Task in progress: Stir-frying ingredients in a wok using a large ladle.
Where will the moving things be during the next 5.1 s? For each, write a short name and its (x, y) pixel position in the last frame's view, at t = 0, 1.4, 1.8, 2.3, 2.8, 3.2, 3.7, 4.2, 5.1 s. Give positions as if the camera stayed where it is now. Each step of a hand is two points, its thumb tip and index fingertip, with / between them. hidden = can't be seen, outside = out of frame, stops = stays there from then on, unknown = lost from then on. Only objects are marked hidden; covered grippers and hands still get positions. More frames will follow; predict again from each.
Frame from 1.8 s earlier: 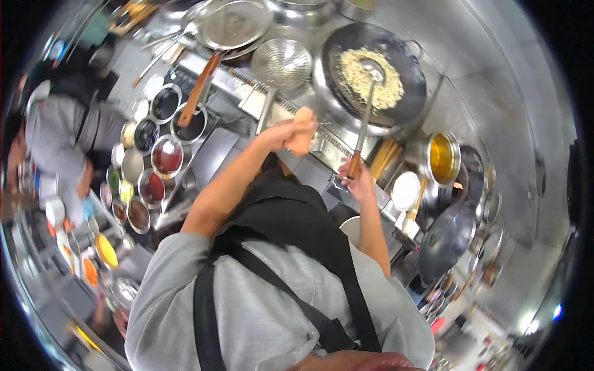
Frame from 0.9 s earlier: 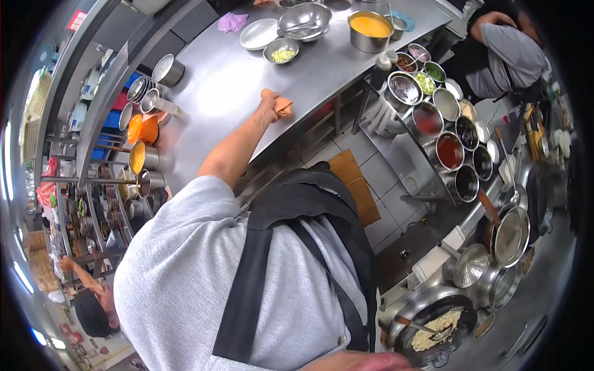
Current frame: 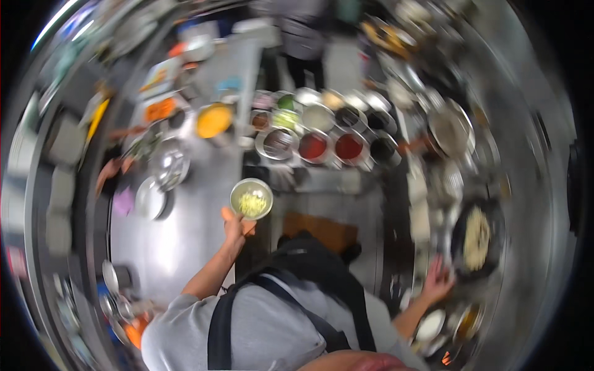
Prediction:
orange cloth: (241, 224) (322, 192) (212, 267) (237, 265) (266, 225) (296, 214) (295, 217) (249, 225) (291, 161)
small steel bowl: (251, 199) (354, 180) (200, 243) (193, 239) stops
dark seasoning bottle: (246, 150) (246, 150) (246, 150) (260, 145) (461, 207) (483, 225) (471, 213) (286, 141) hidden
left hand: (241, 214)/(239, 213) (335, 192)/(330, 190) (208, 254)/(211, 255) (238, 257)/(236, 253) (274, 222)/(272, 221) (305, 212)/(301, 208) (301, 210)/(299, 213) (251, 220)/(249, 214) (275, 146)/(291, 147)
right hand: (452, 274)/(447, 263) (464, 243)/(468, 241) (281, 162)/(285, 148) (258, 149)/(265, 138) (477, 210)/(469, 195) (489, 222)/(486, 215) (477, 205)/(477, 207) (287, 139)/(297, 125) (298, 161)/(301, 150)

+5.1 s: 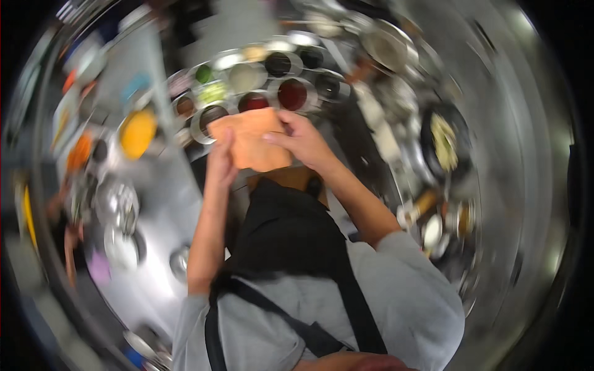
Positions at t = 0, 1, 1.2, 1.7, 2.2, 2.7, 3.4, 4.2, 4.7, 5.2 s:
orange cloth: (252, 139) (389, 161) (401, 152) (423, 149) (421, 150) (422, 154) (409, 147) (423, 150) (411, 139) (405, 140)
long metal ladle: (492, 169) (492, 169) (492, 169) (512, 150) (507, 140) (507, 168) (525, 167) (521, 161) (523, 153) (514, 155)
black wok with food: (445, 141) (445, 141) (445, 141) (452, 146) (450, 147) (452, 145) stops
left hand: (227, 129)/(243, 121) (400, 159)/(392, 157) (412, 150)/(403, 150) (431, 143)/(425, 147) (428, 149)/(421, 152) (429, 154)/(428, 157) (414, 149)/(413, 152) (427, 150)/(427, 152) (421, 136)/(418, 144) (414, 139)/(409, 144)
right hand: (265, 138)/(262, 124) (359, 217)/(363, 212) (365, 218)/(371, 213) (440, 195)/(446, 195) (432, 187)/(431, 187) (442, 218)/(444, 213) (444, 208)/(447, 205) (456, 207)/(453, 205) (448, 186)/(445, 187) (445, 204)/(449, 202)

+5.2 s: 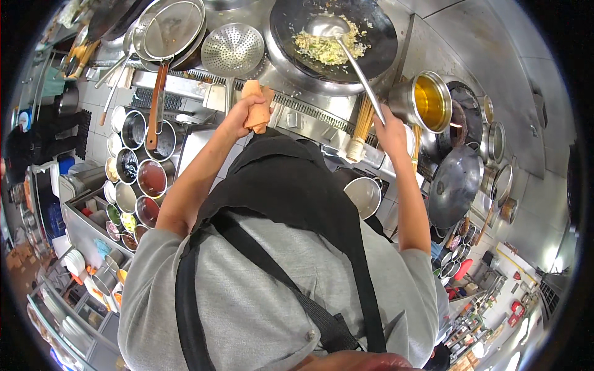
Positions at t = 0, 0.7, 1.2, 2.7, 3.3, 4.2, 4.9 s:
orange cloth: (257, 106) (305, 74) (275, 116) (301, 72) (301, 72) (278, 124) (298, 83)
long metal ladle: (358, 72) (362, 101) (362, 78) (341, 72) (357, 76) (362, 82) (360, 96)
black wok with food: (333, 36) (338, 36) (323, 57) (335, 34) (335, 32) (319, 59) (338, 44)
left hand: (263, 95)/(270, 98) (308, 65)/(311, 68) (284, 106)/(288, 106) (306, 62)/(307, 64) (307, 61)/(309, 65) (286, 109)/(289, 111) (297, 76)/(300, 80)
right hand: (377, 119)/(383, 108) (378, 155)/(382, 141) (369, 140)/(375, 130) (351, 95)/(339, 94) (367, 118)/(364, 115) (370, 143)/(376, 129) (382, 147)/(385, 137)

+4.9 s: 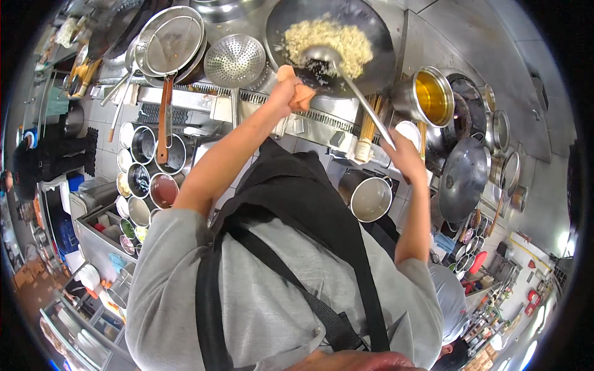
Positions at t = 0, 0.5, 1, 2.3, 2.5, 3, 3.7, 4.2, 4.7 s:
orange cloth: (297, 89) (298, 81) (292, 92) (308, 92) (299, 89) (284, 97) (296, 82) (265, 113) (297, 79)
long metal ladle: (358, 95) (342, 62) (354, 15) (362, 47) (356, 57) (336, 3) (348, 32) (362, 34) (326, 37)
black wok with food: (330, 46) (316, 38) (315, 33) (321, 52) (328, 43) (322, 39) (322, 34) (336, 39) (339, 34)
left hand: (295, 82)/(299, 86) (300, 76)/(305, 79) (300, 81)/(302, 89) (311, 78)/(314, 82) (301, 79)/(305, 84) (288, 94)/(292, 99) (300, 73)/(302, 79) (275, 107)/(278, 106) (297, 61)/(304, 71)
right hand: (386, 142)/(388, 132) (404, 89)/(387, 68) (450, 11)/(437, 25) (437, 28)/(433, 42) (440, 36)/(418, 49) outside (440, 38)/(418, 40) (390, 13)/(382, 16) (367, 29)/(356, 39)

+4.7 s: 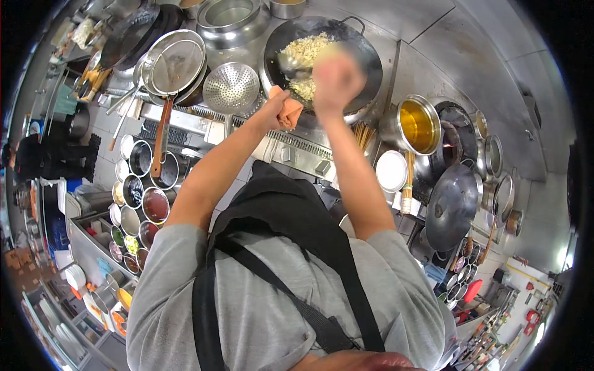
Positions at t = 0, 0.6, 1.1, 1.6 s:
orange cloth: (287, 109) (278, 126) (273, 130) (290, 107)
long metal ladle: (304, 68) (316, 74) (310, 31) hidden
black wok with food: (322, 65) (304, 71) (305, 70) (306, 65)
left hand: (288, 92)/(294, 101) (281, 118)/(285, 123) (279, 127)/(282, 129) (289, 96)/(291, 103)
right hand: (342, 59)/(332, 69) (367, 47)/(366, 59) outside unknown

